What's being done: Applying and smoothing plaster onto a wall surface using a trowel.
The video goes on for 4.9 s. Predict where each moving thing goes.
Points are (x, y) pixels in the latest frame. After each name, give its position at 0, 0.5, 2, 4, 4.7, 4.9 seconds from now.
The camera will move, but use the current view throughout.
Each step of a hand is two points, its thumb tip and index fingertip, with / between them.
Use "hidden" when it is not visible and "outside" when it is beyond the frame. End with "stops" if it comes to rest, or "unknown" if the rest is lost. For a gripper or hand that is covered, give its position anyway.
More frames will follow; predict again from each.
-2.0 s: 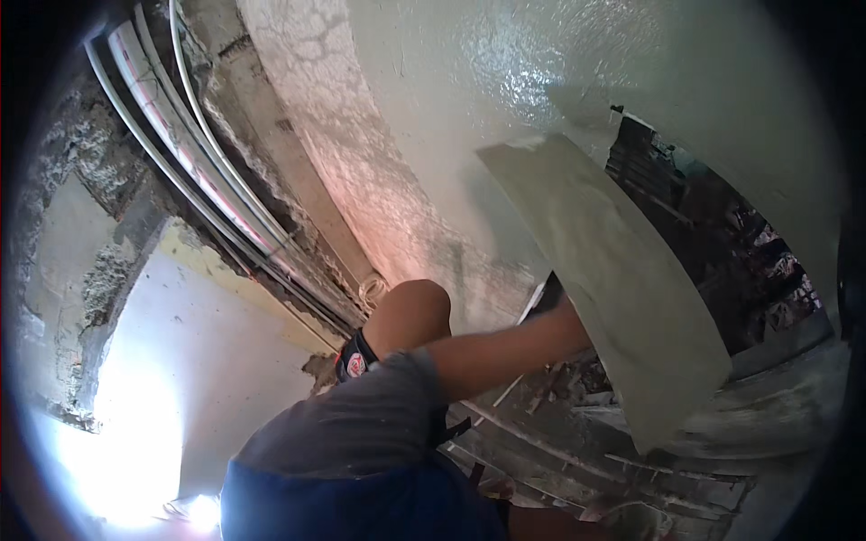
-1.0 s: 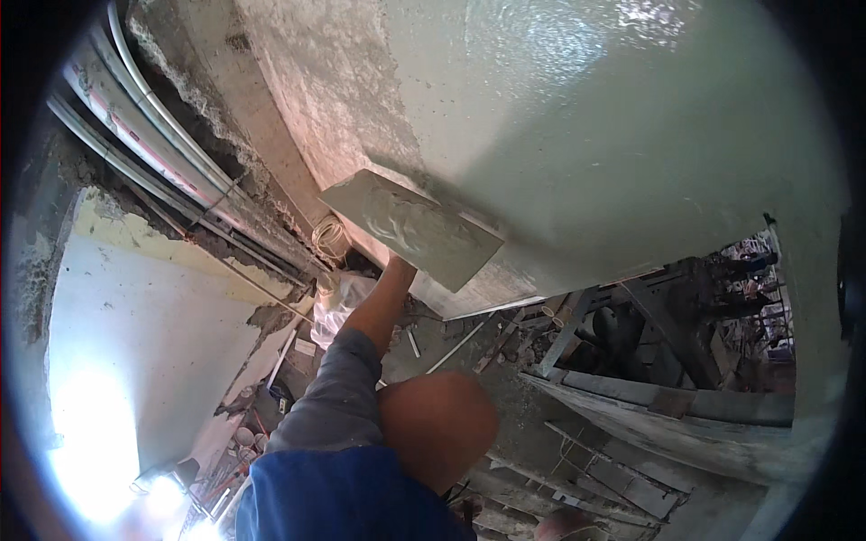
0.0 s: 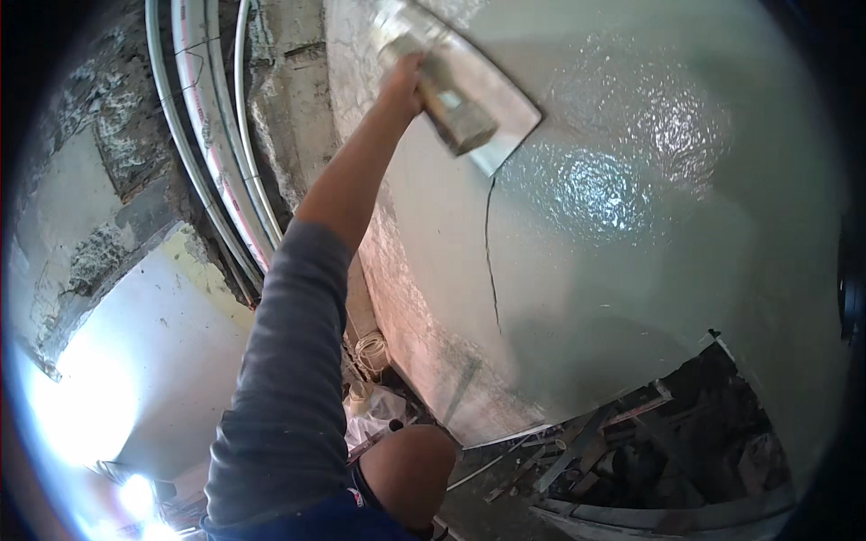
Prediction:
large rectangular plastering float with wooden handle: (453, 88) (667, 67) (706, 198) (642, 151) (509, 296) (465, 202)
left hand: (422, 51)/(427, 55) (686, 26)/(640, 17) (726, 274)/(673, 246) (682, 240)/(633, 227) (362, 192)/(323, 187) (355, 197)/(320, 191)
right hand: outside outside outside (637, 356)/(685, 287) (529, 344)/(502, 312) (518, 251)/(482, 216)

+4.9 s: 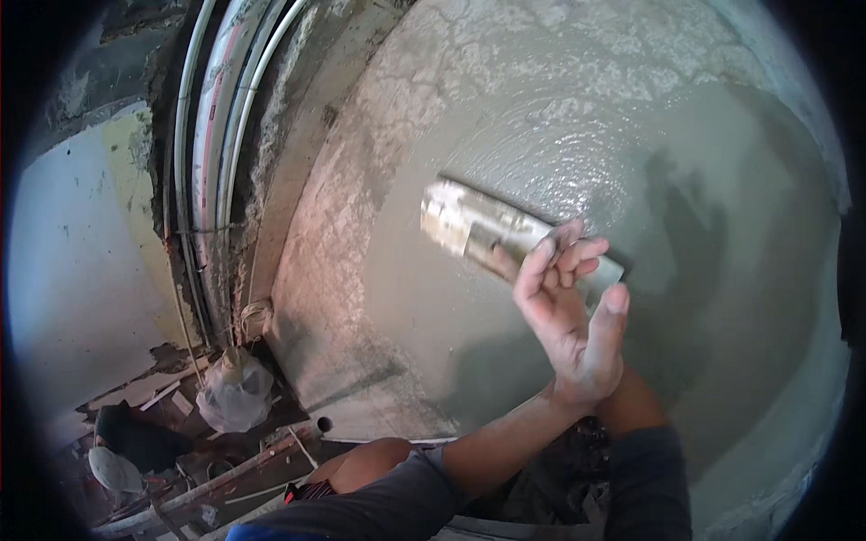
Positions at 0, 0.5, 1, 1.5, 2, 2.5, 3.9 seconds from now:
large rectangular plastering float with wooden handle: (507, 241) (716, 80) (796, 195) (664, 167) (803, 312) (646, 153) (793, 333)
left hand: (637, 293)/(558, 235) (634, 306)/(576, 243) (606, 276)/(536, 205) (658, 343)/(621, 263) (665, 319)/(626, 235) (696, 393)/(684, 306) (699, 350)/(685, 288)
right hand: (537, 301)/(519, 261) (711, 88)/(716, 51) (795, 190)/(807, 190) (669, 195)/(687, 149) (814, 314)/(822, 321) (636, 173)/(646, 164) (795, 342)/(790, 346)

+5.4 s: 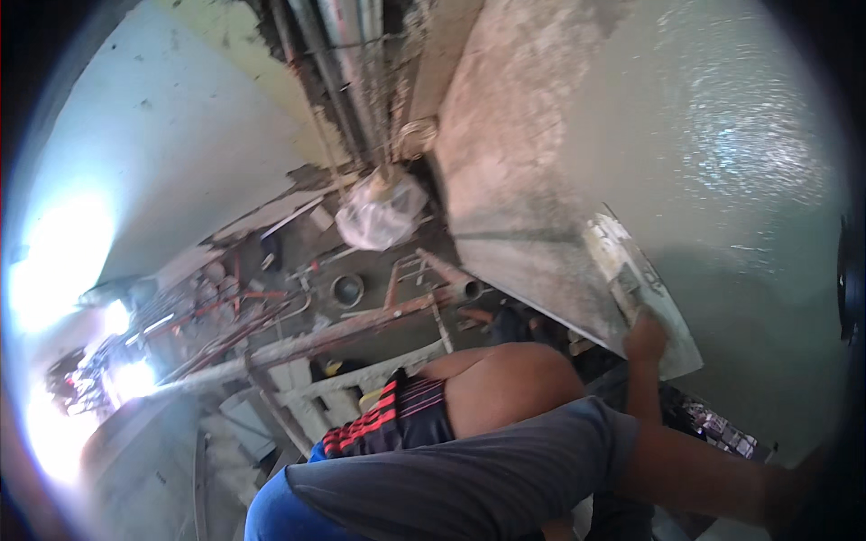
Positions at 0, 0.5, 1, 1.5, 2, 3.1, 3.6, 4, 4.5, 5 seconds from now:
large rectangular plastering float with wooden handle: (639, 295) (617, 340) (736, 291) (755, 401) (714, 514) (710, 464) (770, 392) (759, 329) (724, 300) (739, 257)
right hand: (636, 327)/(640, 315) (604, 359)/(614, 349) (697, 347)/(716, 351) (687, 423)/(695, 421) (674, 497)/(677, 501) (657, 475)/(671, 475) (614, 468)/(636, 446) (567, 459)/(585, 444) (535, 457)/(552, 446) (537, 470)/(559, 449)

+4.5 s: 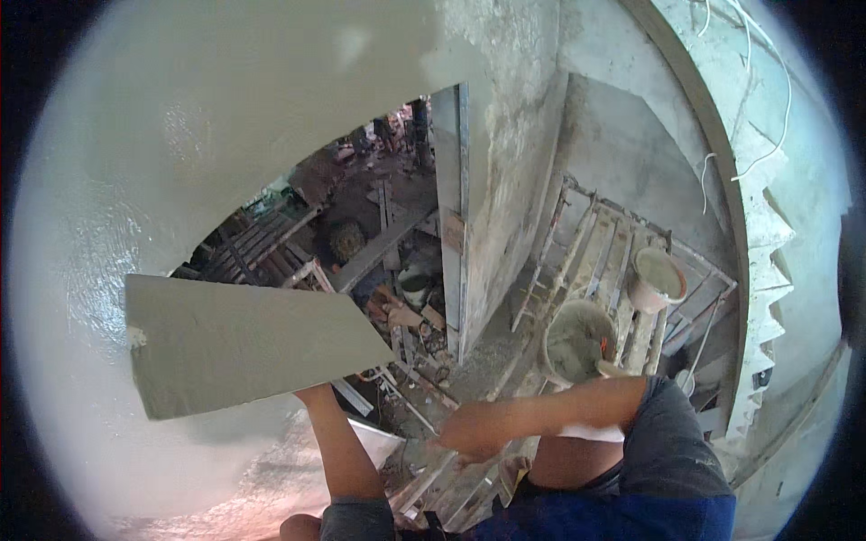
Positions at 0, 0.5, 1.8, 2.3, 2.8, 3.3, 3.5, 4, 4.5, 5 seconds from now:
large rectangular plastering float with wooden handle: (250, 345) (211, 390) (401, 253) (402, 240) (345, 287) (392, 286) (452, 268) (590, 232) (620, 244) (630, 259)
pointed trowel with yellowish handle: (597, 360) (597, 360) hidden hidden hidden (632, 332) (627, 336) (649, 323) (667, 330) (656, 326)
left hand: (305, 337)/(283, 331) (260, 344)/(242, 337) (405, 273)/(380, 262) (407, 262)/(378, 255) (394, 312)/(373, 310) (398, 280)/(381, 271) (460, 272)/(446, 260) (609, 266)/(592, 251) (630, 266)/(612, 257) (634, 284)/(624, 267)
right hand: (464, 461)/(451, 445) (469, 467)/(446, 449) (572, 391)/(551, 371) (569, 386)/(547, 374) (573, 353)/(553, 329) (646, 327)/(659, 328) (641, 345)/(647, 339) (673, 352)/(677, 346) (689, 374)/(696, 357) (679, 361)/(681, 335)

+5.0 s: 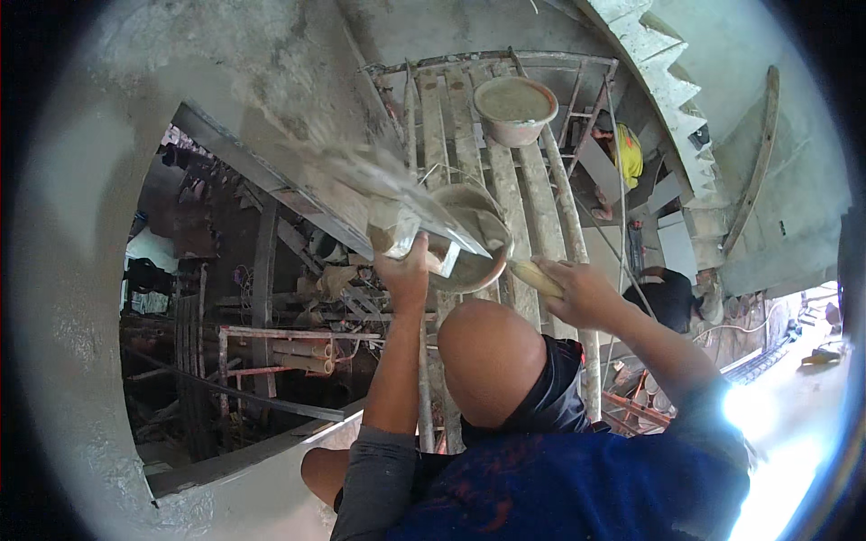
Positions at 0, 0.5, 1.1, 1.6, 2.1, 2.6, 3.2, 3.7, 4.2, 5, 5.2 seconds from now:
large rectangular plastering float with wooden handle: (392, 206) (391, 194) (454, 172) (445, 217) (461, 221) (455, 226) (432, 261) stops
pointed trowel with yellowish handle: (501, 246) (483, 188) (503, 262) (577, 275) (609, 241) (638, 207) (411, 142) (320, 300) (356, 383) (341, 361) (305, 372)
left hand: (418, 235)/(393, 220) (426, 235)/(412, 221) (437, 196)/(423, 180) (438, 219)/(427, 215) (467, 211)/(459, 204) (466, 224)/(460, 219) (310, 430)/(313, 417) (480, 514)/(475, 516) (518, 503)/(520, 510) (536, 495)/(541, 498) (531, 496)/(535, 500)
right hand: (550, 300)/(537, 257) (545, 283)/(535, 221) (547, 291)/(544, 294) (602, 315)/(606, 299) (599, 295)/(603, 291) (605, 254)/(617, 241) (400, 201)/(396, 187) (379, 337)/(367, 311) (397, 378)/(380, 358) (376, 354)/(352, 340) (350, 364)/(320, 354)

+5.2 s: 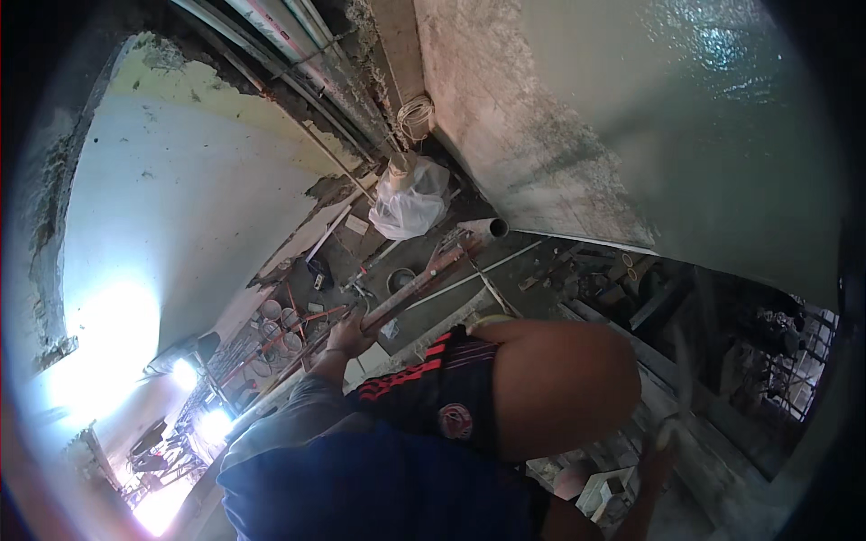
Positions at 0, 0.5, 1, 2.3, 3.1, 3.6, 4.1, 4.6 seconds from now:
pointed trowel with yellowish handle: (681, 399) (771, 292) (733, 294) (734, 180) (701, 206) (676, 241) (674, 202) (659, 118)
left hand: (376, 331)/(363, 320) (377, 340)/(365, 326) (376, 338)/(366, 326) (380, 305)/(378, 292) (371, 333)/(368, 314) (369, 337)/(365, 314) (343, 300)/(333, 277) (325, 280)/(313, 256)
right hand: (647, 439)/(670, 429) (734, 333)/(754, 329) (695, 336)/(723, 321) (702, 242)/(718, 242) (675, 287)/(689, 273) (663, 291)/(681, 277) (657, 277)/(685, 255) (645, 212)/(672, 190)

